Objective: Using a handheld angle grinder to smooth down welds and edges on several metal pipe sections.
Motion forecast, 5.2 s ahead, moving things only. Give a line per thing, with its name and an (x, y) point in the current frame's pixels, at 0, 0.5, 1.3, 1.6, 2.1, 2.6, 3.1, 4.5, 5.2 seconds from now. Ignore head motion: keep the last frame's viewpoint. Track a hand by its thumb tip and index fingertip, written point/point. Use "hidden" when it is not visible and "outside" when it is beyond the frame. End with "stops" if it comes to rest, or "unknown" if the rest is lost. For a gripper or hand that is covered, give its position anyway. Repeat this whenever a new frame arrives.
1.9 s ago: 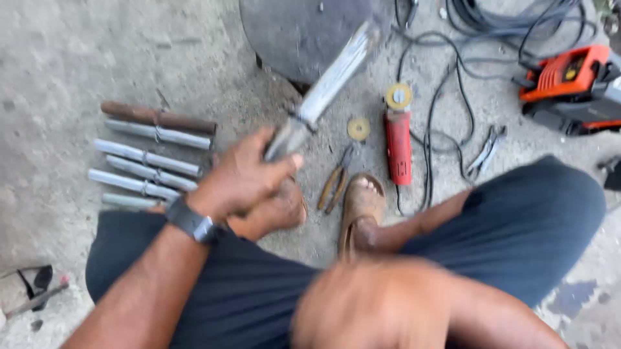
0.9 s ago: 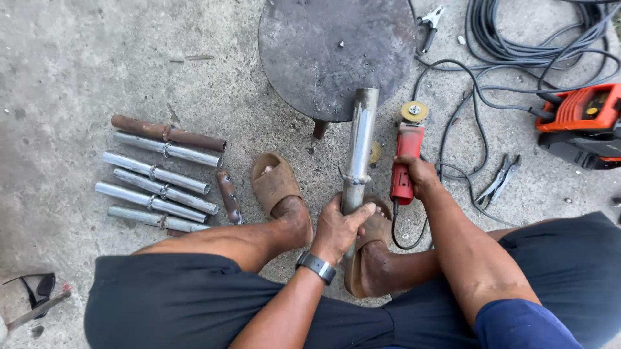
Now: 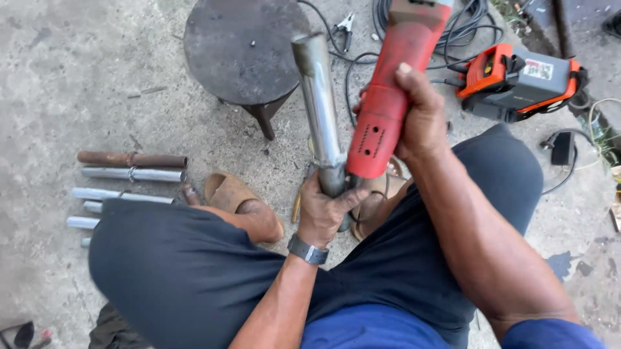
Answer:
shiny steel pipe with welded ring: (328, 150) (295, 136) (295, 153) (300, 155) (302, 158) (301, 156) (302, 157) (298, 156) (297, 156)
red angle grinder: (400, 70) (395, 67) (379, 96) (332, 111) (308, 120) (311, 116) (311, 115) (308, 113) (314, 113)
left hand: (370, 189)/(350, 171) (352, 179)/(336, 164) (317, 173)/(313, 170) (321, 173)/(314, 173) (321, 170)/(312, 177) (321, 176)/(316, 171) (326, 176)/(320, 180) (319, 174)/(318, 178) (312, 173)/(311, 171)
right hand: (403, 73)/(377, 79) (386, 72)/(377, 74) (379, 104)/(396, 88) (332, 127)/(358, 90) (316, 145)/(334, 94) (320, 140)/(336, 89) (320, 140)/(335, 90) (318, 139)/(332, 87) (322, 136)/(337, 89)

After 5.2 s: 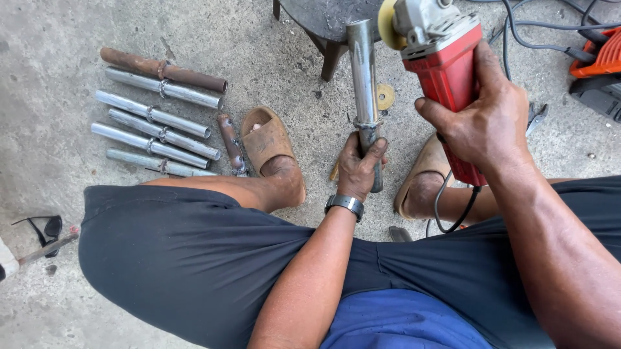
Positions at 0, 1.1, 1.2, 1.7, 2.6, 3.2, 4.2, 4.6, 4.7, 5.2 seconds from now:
red angle grinder: (448, 78) (457, 72) (454, 76) (436, 83) (437, 84) (444, 73) (436, 82) (444, 73) (455, 73) (435, 82)
left hand: (382, 141)/(376, 134) (379, 141)/(378, 136) (384, 142)/(376, 137) (381, 140)/(376, 138) (375, 139)/(367, 137) (369, 141)/(370, 135) (363, 138)/(371, 136) (358, 136)/(379, 146) (358, 135)/(378, 144) (381, 140)/(370, 134)
right hand: (423, 103)/(466, 39) (427, 95)/(465, 50) (426, 101)/(465, 50) (416, 111)/(450, 45) (415, 114)/(453, 50) (419, 100)/(468, 43) (414, 110)/(458, 44) (419, 99)/(464, 43) (427, 96)/(468, 48) (414, 112)/(463, 42)

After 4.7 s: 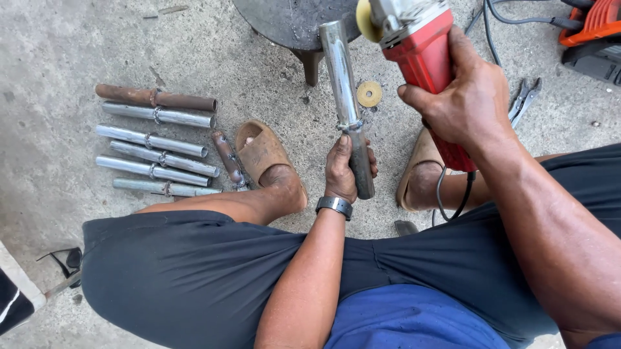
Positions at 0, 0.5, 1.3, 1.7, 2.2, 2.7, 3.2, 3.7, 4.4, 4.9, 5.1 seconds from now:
shiny steel pipe with welded ring: (347, 113) (347, 113) (347, 111) (350, 110) (347, 111) (349, 110) (350, 112) (351, 109) (353, 105) (348, 103) (335, 102)
red angle grinder: (427, 63) (409, 75) (423, 64) (413, 71) (418, 62) (420, 70) (416, 70) (428, 66) (478, 45) (475, 54) (436, 93)
left hand: (344, 136)/(366, 141) (367, 138)/(357, 133) (355, 138)/(357, 134) (356, 138)/(356, 138) (340, 137)/(366, 135) (367, 136)/(354, 131) (355, 137)/(364, 131) (348, 133)/(359, 134) (349, 133)/(355, 142) (365, 134)/(353, 130) (365, 127)/(348, 123)
right hand: (403, 89)/(437, 37) (392, 107)/(429, 32) (402, 92)/(437, 46) (397, 106)/(430, 32) (395, 93)/(431, 44) (401, 104)/(435, 36) (398, 101)/(433, 27) (404, 95)/(438, 54) (443, 60)/(493, 13) (452, 95)/outside (430, 132)/(459, 50)

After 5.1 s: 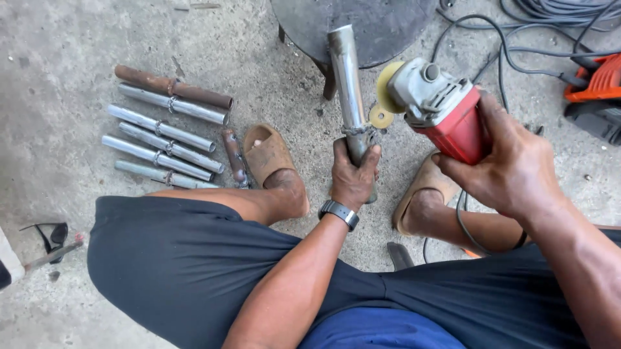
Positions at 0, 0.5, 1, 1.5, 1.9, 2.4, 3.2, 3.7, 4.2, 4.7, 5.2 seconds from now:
shiny steel pipe with welded ring: (353, 117) (359, 116) (364, 114) (369, 118) (371, 114) (370, 112) (371, 114) (372, 116) (368, 120) (371, 116) (370, 114)
red angle grinder: (454, 126) (439, 120) (449, 124) (434, 121) (438, 116) (437, 100) (441, 90) (450, 112) (475, 100) (445, 99) (441, 107)
left hand: (379, 146)/(362, 140) (386, 137)/(369, 126) (392, 135)/(380, 127) (394, 136)/(380, 131) (394, 136)/(382, 128) (395, 137)/(385, 130) (396, 141)/(388, 144) (395, 146)/(389, 149) (393, 138)/(383, 134) (395, 137)/(384, 137) (394, 139)/(385, 139)
right hand: (442, 161)/(482, 90) (430, 154)/(465, 81) (438, 161)/(472, 90) (426, 151)/(454, 86) (427, 147)/(454, 78) (427, 133)/(460, 63) (430, 126)/(468, 56) (439, 150)/(470, 83) (451, 129)/(486, 90) (428, 133)/(458, 65) (428, 138)/(454, 68)

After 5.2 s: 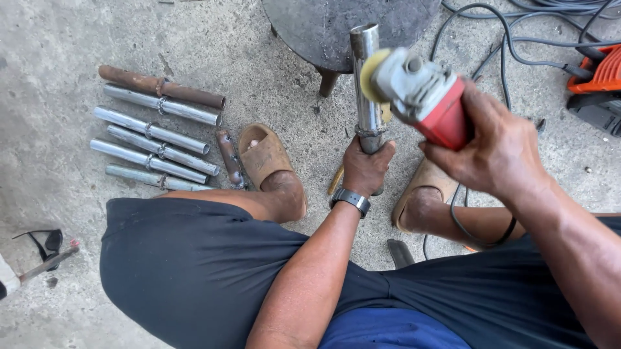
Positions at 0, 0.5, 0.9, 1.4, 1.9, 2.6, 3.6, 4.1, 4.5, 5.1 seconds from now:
shiny steel pipe with welded ring: (369, 117) (368, 118) (366, 126) (366, 126) (366, 126) (365, 121) (363, 130) (367, 129) (365, 124) (366, 133)
red angle grinder: (443, 114) (442, 116) (440, 133) (440, 133) (439, 131) (443, 120) (438, 140) (444, 135) (455, 139) (434, 145)
left hand: (393, 144)/(384, 143) (393, 146)/(384, 144) (391, 147)/(383, 145) (391, 148)/(383, 147) (391, 151)/(384, 157) (391, 153)/(380, 158) (388, 161)/(382, 156) (388, 166)/(386, 156) (381, 152)/(378, 144) (390, 148)/(373, 133)
right hand: (430, 146)/(457, 74) (432, 147)/(455, 80) (434, 160)/(453, 94) (434, 162)/(452, 95) (433, 160)/(450, 93) (437, 151)/(455, 82) (434, 168)/(449, 103) (437, 168)/(454, 101) (445, 172)/(469, 106) (434, 171)/(449, 108)

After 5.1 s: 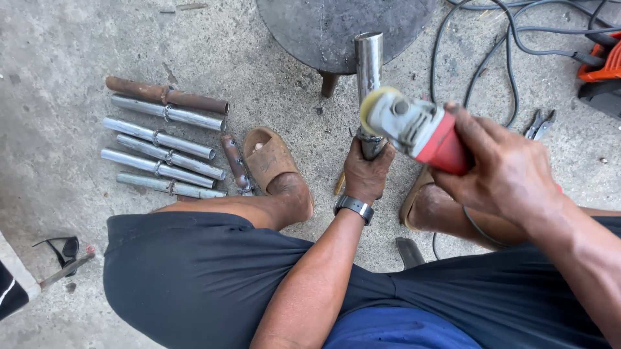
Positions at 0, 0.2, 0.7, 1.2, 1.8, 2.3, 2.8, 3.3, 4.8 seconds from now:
shiny steel pipe with welded ring: (370, 131) (371, 122) (370, 125) (369, 127) (367, 127) (367, 127) (357, 126) (310, 121) (322, 127)
red angle grinder: (439, 142) (445, 119) (448, 121) (446, 129) (447, 106) (445, 110) (477, 120) (588, 54) (462, 47)
left hand: (394, 146)/(377, 130) (394, 144)/(378, 139) (394, 150)/(388, 147) (393, 151)/(385, 153) (391, 156)/(386, 156) (390, 155)/(385, 154) (376, 161)/(367, 153) (315, 152)/(296, 140) (324, 156)/(297, 165)
right hand: (439, 168)/(452, 104) (443, 153)/(460, 84) (440, 154)/(458, 85) (438, 158)/(456, 91) (441, 142)/(459, 70) (439, 143)/(457, 74) (466, 162)/(487, 96) (537, 86)/outside (464, 99)/(478, 10)

